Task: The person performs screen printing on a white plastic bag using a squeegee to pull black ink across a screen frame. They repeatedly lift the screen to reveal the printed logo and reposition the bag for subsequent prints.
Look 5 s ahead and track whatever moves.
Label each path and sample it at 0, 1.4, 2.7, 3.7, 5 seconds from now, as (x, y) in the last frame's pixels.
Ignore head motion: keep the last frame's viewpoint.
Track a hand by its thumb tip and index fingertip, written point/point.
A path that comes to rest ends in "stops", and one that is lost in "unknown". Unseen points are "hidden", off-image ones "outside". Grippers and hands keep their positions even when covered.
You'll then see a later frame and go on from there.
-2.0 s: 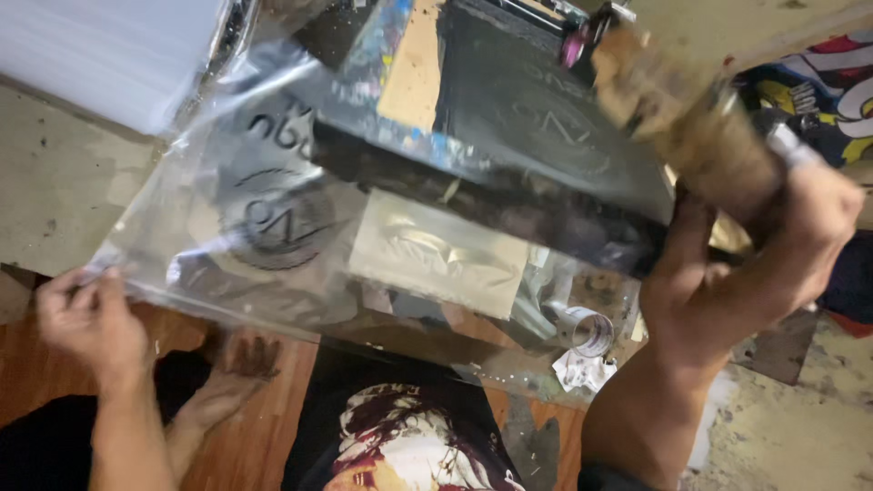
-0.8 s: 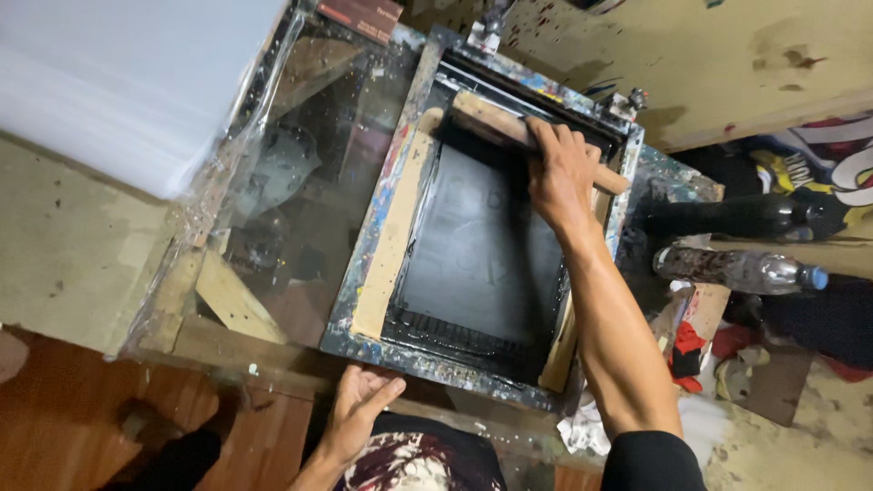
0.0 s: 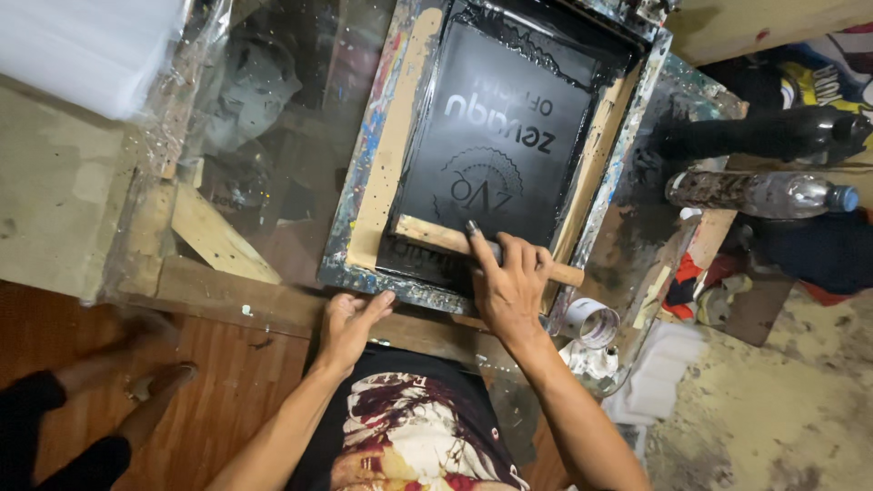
wooden squeegee: (488, 251) (857, 168) outside (576, 278) (503, 223)
paint-splattered printing screen frame: (502, 150) (576, 126) (598, 117) (532, 142) (499, 143)
translucent plastic bag: (460, 262) (460, 262) (467, 229) (249, 194) hidden
left hand: (393, 294)/(386, 291) (429, 294)/(402, 229) (390, 254)/(377, 236) (407, 361)/(351, 295) (380, 311)/(367, 295)
right hand: (477, 268)/(474, 232) (840, 233)/outside (862, 219)/outside (604, 311)/(627, 280) (508, 250)/(497, 205)

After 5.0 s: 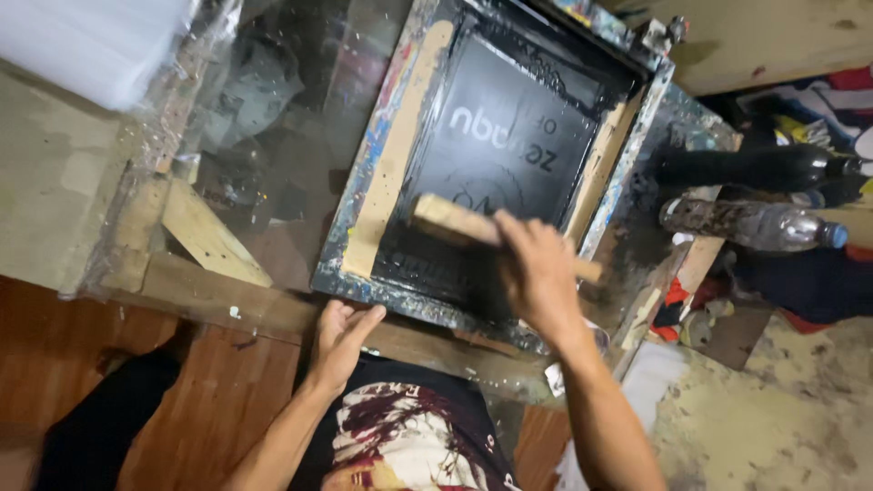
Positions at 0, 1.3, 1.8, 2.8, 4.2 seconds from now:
wooden squeegee: (502, 237) (537, 214) (860, 165) (864, 185) (538, 131)
paint-splattered printing screen frame: (502, 157) (507, 158) (586, 136) (603, 134) (498, 162)
translucent plastic bag: hidden hidden (452, 246) (323, 252) hidden
left hand: (371, 318)/(357, 301) (393, 348)/(351, 341) (380, 282)/(348, 236) (183, 256)/(154, 239) (384, 331)/(350, 329)
right hand: (505, 264)/(497, 219) (562, 233)/(567, 195) (833, 261)/outside (869, 251)/outside (529, 150)/(530, 109)

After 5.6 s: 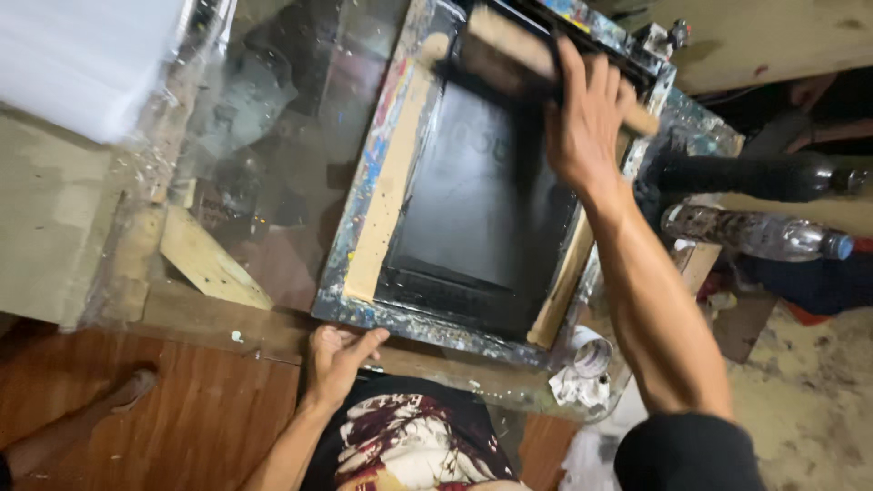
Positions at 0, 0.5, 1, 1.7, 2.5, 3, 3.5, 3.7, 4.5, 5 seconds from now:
wooden squeegee: (557, 71) (688, 342) outside outside (596, 337) (508, 296) (561, 83) (525, 207) (522, 173) (553, 128)
paint-splattered printing screen frame: (498, 175) (549, 178) (615, 151) (605, 163) (536, 185) (505, 175) stops
translucent plastic bag: (478, 326) (478, 326) (464, 241) (467, 264) (226, 251) (226, 251) hidden hidden hidden hidden
left hand: (386, 329)/(379, 361) (449, 439)/(452, 345) (373, 274)/(362, 258) (379, 298)/(381, 284) (340, 379)/(302, 317) (392, 368)/(366, 348) (386, 341)/(358, 343) (376, 325)/(361, 313) (382, 328)/(376, 324) (383, 349)/(378, 361)
right hand: (547, 108)/(564, 39) (699, 411)/(774, 366) outside outside (619, 380)/(655, 361) (513, 305)/(502, 271) (560, 114)/(560, 57) (527, 231)/(525, 190) (519, 200)/(522, 157) (555, 161)/(560, 107)

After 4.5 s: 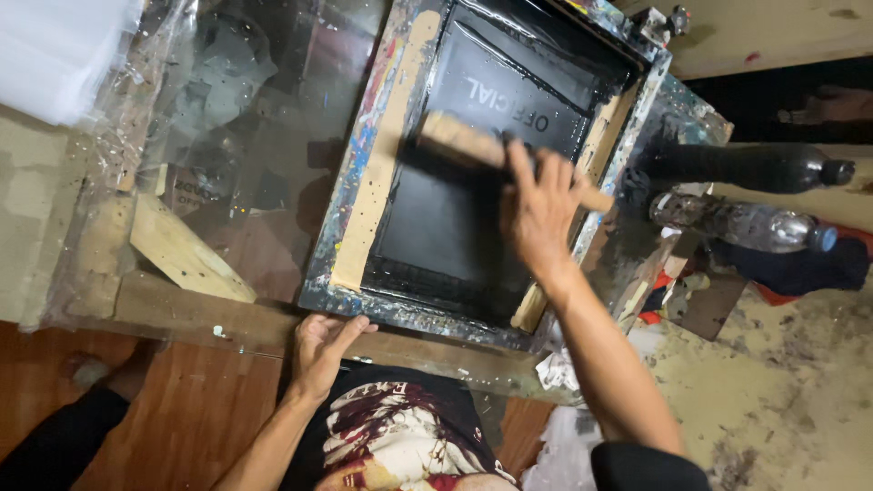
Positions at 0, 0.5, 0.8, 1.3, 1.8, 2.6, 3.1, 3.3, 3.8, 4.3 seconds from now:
wooden squeegee: (511, 161) (545, 116) (621, 324) outside outside (849, 325) (559, 289) (592, 155) (570, 37) (492, 260)
paint-splattered printing screen frame: (491, 157) (491, 157) (531, 174) (603, 163) (583, 164) (571, 189) (494, 169) stops
translucent plastic bag: hidden hidden hidden (452, 242) (458, 266) (281, 297) outside outside hidden hidden
left hand: (367, 320)/(361, 316) (369, 343)/(363, 356) (425, 462)/(420, 388) (362, 283)/(335, 245) (374, 285)/(372, 282) (100, 305)/(60, 307) (387, 368)/(342, 318) (379, 343)/(346, 342) (376, 339)/(345, 345) (371, 332)/(354, 311)
right hand: (507, 189)/(512, 144) (547, 151)/(553, 94) (663, 371)/(695, 339) outside (868, 307)/outside (833, 386)/outside (577, 320)/(589, 298) (591, 173)/(609, 145) (558, 66)/(568, 15) (490, 270)/(483, 248)

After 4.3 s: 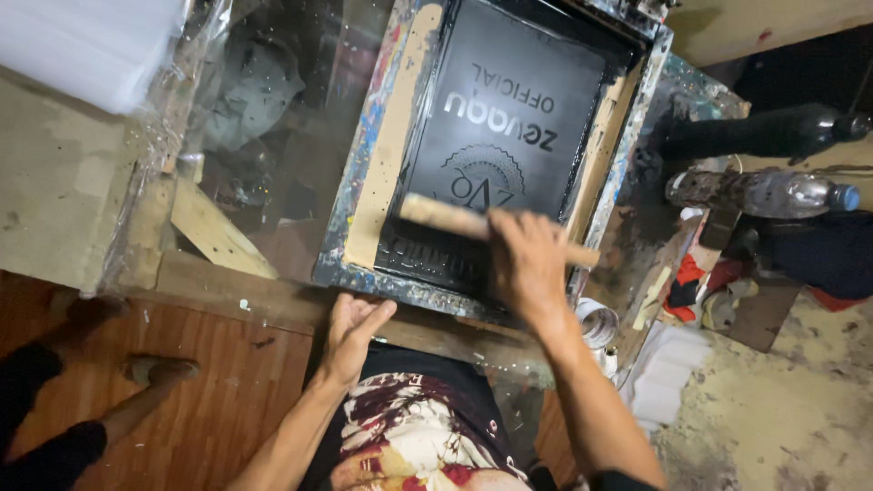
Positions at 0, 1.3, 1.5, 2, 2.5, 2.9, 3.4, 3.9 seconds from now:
wooden squeegee: (496, 232) (537, 32) (543, 122) (820, 172) outside outside outside (864, 149)
paint-splattered printing screen frame: (498, 143) (498, 143) (498, 143) (563, 119) (589, 94) (580, 103) (570, 103) (556, 110)
translucent plastic bag: (454, 260) (454, 260) (454, 260) (454, 260) (454, 260) (456, 233) (456, 239) (385, 243)
left hand: (386, 313)/(371, 296) (387, 297)/(389, 312) (392, 306)/(394, 318) (401, 268)/(378, 214) (369, 251)/(370, 241) (386, 243)/(380, 250) (396, 248)/(392, 228) (257, 220)/(262, 217)
right hand: (495, 242)/(487, 220) (538, 77)/(546, 1) (564, 167)/(566, 114) (796, 230)/outside outside (869, 196)/outside (862, 196)/outside (824, 216)/outside

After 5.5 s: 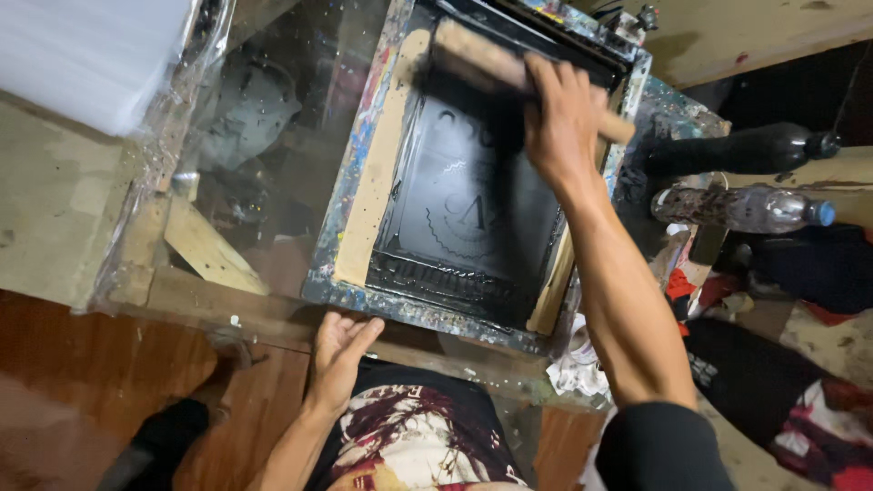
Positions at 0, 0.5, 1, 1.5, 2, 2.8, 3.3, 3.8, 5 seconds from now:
wooden squeegee: (532, 82) (476, 255) (505, 146) (519, 100) (701, 257) (842, 77) (853, 206) (594, 269) (541, 71)
paint-splattered printing screen frame: (484, 166) (484, 166) (484, 166) (484, 166) (530, 145) (592, 92) (560, 121) (530, 168) (484, 169)
translucent plastic bag: (480, 294) (480, 294) (480, 294) (480, 294) (480, 294) (450, 213) (342, 222) (226, 199) hidden
left hand: (377, 323)/(345, 332) (371, 320)/(361, 303) (369, 311)/(369, 311) (368, 315)/(369, 337) (420, 330)/(410, 251) (366, 259)/(366, 252) (198, 228)/(181, 217) (214, 296)/(164, 265) (374, 332)/(342, 333)
right hand: (529, 111)/(528, 57) (467, 275)/(471, 232) (502, 176)/(507, 120) (523, 137)/(541, 74) (708, 256)/(782, 275) (860, 175)/(817, 221) (812, 191)/outside (649, 294)/(681, 285) (541, 96)/(541, 46)

